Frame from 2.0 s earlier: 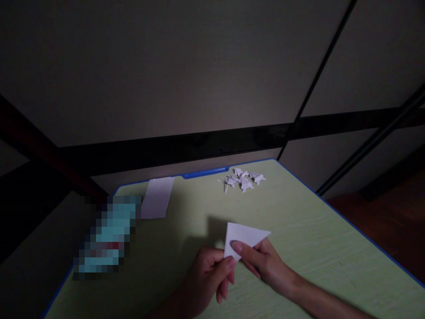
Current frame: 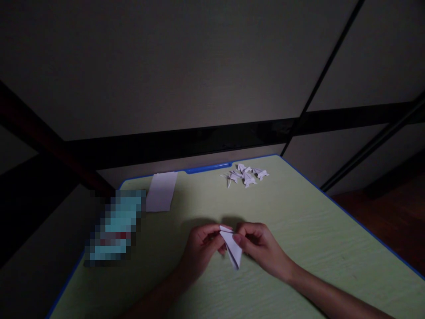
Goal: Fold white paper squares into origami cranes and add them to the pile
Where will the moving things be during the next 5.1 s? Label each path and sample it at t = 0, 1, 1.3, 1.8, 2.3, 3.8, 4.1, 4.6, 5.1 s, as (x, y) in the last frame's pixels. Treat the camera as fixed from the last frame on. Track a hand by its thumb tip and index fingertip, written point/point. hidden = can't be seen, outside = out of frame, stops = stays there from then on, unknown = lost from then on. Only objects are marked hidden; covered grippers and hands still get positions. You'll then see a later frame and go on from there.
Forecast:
white paper square: (232, 245) (234, 247) (231, 237) (234, 239) (237, 242) (230, 230) (224, 265) (228, 270) (217, 249)
left hand: (229, 235)/(233, 233) (230, 233)/(234, 235) (222, 228)/(229, 228) (224, 232)/(231, 232) (230, 242)/(234, 253) (225, 233)/(226, 244) (235, 248)/(221, 263) (235, 247)/(222, 265) (217, 228)/(214, 236)
right hand: (232, 236)/(244, 249) (231, 236)/(245, 249) (231, 234)/(233, 229) (236, 233)/(244, 242) (241, 230)/(246, 243) (233, 231)/(239, 243) (230, 251)/(243, 264) (236, 255)/(253, 265) (252, 231)/(264, 251)

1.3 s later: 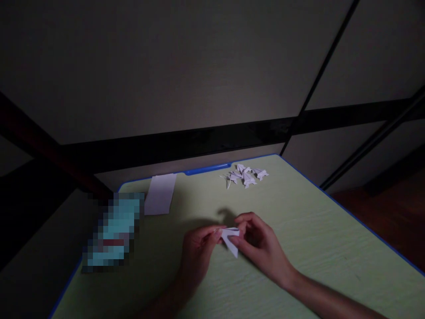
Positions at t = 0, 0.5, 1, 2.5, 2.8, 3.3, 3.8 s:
white paper square: (231, 240) (234, 242) (237, 245) (230, 233) (225, 269) (229, 274) (217, 252)
left hand: (223, 231)/(229, 230) (224, 235)/(232, 235) (231, 245)/(235, 256) (225, 236)/(227, 247) (236, 251)/(222, 267) (235, 251)/(223, 269) (217, 232)/(214, 239)
right hand: (232, 237)/(234, 232) (237, 236)/(244, 245) (241, 232)/(247, 246) (234, 234)/(240, 246) (231, 254)/(244, 267) (236, 259)/(254, 268) (253, 234)/(266, 254)

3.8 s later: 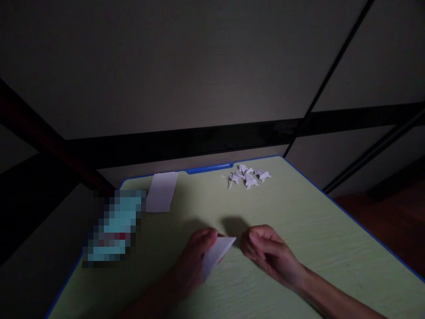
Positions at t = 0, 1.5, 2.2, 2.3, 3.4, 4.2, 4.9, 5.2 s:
white paper square: (216, 253) (231, 275) (223, 263) (222, 255) (220, 230) (222, 227) stops
left hand: (217, 233)/(213, 239) (236, 258)/(226, 277) (226, 239)/(216, 258) (221, 234)/(216, 251) (214, 242)/(201, 271) (211, 234)/(214, 217) (219, 240)/(222, 222) (220, 243)/(223, 221)
right hand: (253, 237)/(266, 258) (232, 261)/(242, 274) (232, 249)/(249, 268) (231, 238)/(247, 257) (225, 230)/(226, 241) (226, 234)/(225, 236) stops

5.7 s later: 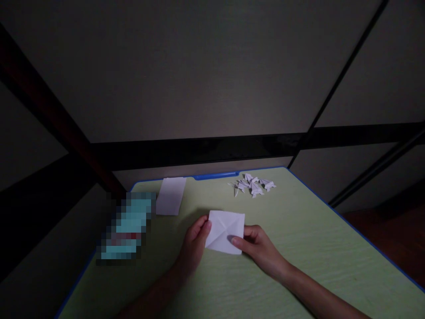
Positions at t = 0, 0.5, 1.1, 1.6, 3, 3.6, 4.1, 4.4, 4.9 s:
white paper square: (225, 231) (223, 232) (222, 230) (230, 233) (228, 242) (240, 241) (228, 239) (227, 239) (228, 243)
left hand: (215, 221)/(219, 219) (218, 229)/(222, 230) (220, 233)/(220, 227) (228, 239)/(228, 231) (224, 234)/(226, 232) (226, 253)/(232, 245) (237, 238)/(236, 249) (237, 239)/(235, 246) (237, 233)/(237, 245)
right hand: (231, 241)/(227, 246) (231, 239)/(235, 245) (233, 240)/(236, 220) (235, 231)/(241, 229) (231, 232)/(235, 234) (241, 234)/(242, 234) (239, 229)/(232, 223) (234, 233)/(233, 229) (234, 230)/(233, 234)

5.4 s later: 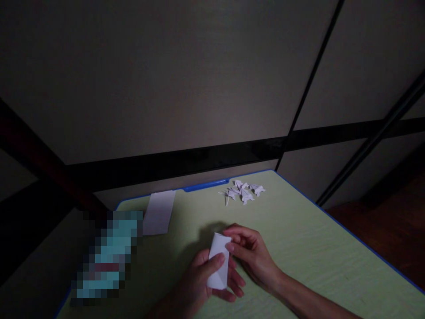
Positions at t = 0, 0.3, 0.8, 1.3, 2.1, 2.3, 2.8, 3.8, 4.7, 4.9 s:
white paper square: (219, 261) (220, 263) (219, 265) (215, 258) (223, 250) (223, 250) (223, 251) (230, 262) (225, 272) (225, 271)
left hand: (228, 253)/(234, 266) (228, 256)/(234, 265) (228, 249)/(234, 255) (228, 247)/(231, 260) (229, 253)/(229, 257) (230, 254)/(230, 258) (228, 255)/(228, 260) (232, 267)/(235, 272) (225, 255)/(221, 270) (223, 254)/(218, 271)
right hand: (227, 247)/(225, 236) (228, 244)/(225, 240) (225, 246)/(224, 242) (225, 247)/(223, 241) (230, 233)/(233, 241) (229, 234)/(232, 241) (230, 235)/(232, 240) (224, 242)/(234, 258) stops

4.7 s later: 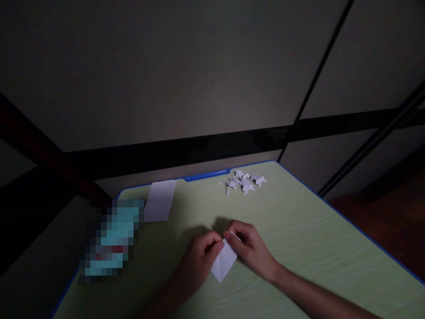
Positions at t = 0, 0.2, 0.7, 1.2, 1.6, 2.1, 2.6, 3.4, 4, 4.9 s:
white paper square: (224, 258) (224, 257) (225, 251) (237, 244) (229, 242) (235, 268) (247, 252) (225, 253) (244, 224) (224, 237)
left hand: (225, 242)/(220, 256) (222, 241)/(217, 257) (219, 242)/(220, 253) (220, 243)/(219, 255) (220, 239)/(222, 239) (222, 255)/(225, 267) (216, 257)/(217, 268) (215, 243)/(211, 260) (213, 242)/(215, 251) (223, 253)/(222, 235)
right hand: (224, 232)/(232, 247) (225, 231)/(233, 246) (228, 236)/(236, 250) (243, 218)/(251, 232) (236, 226)/(240, 240) (240, 258)/(243, 265) (255, 244)/(258, 247) (250, 222)/(256, 230) (246, 213)/(253, 227) (226, 238)/(238, 243)

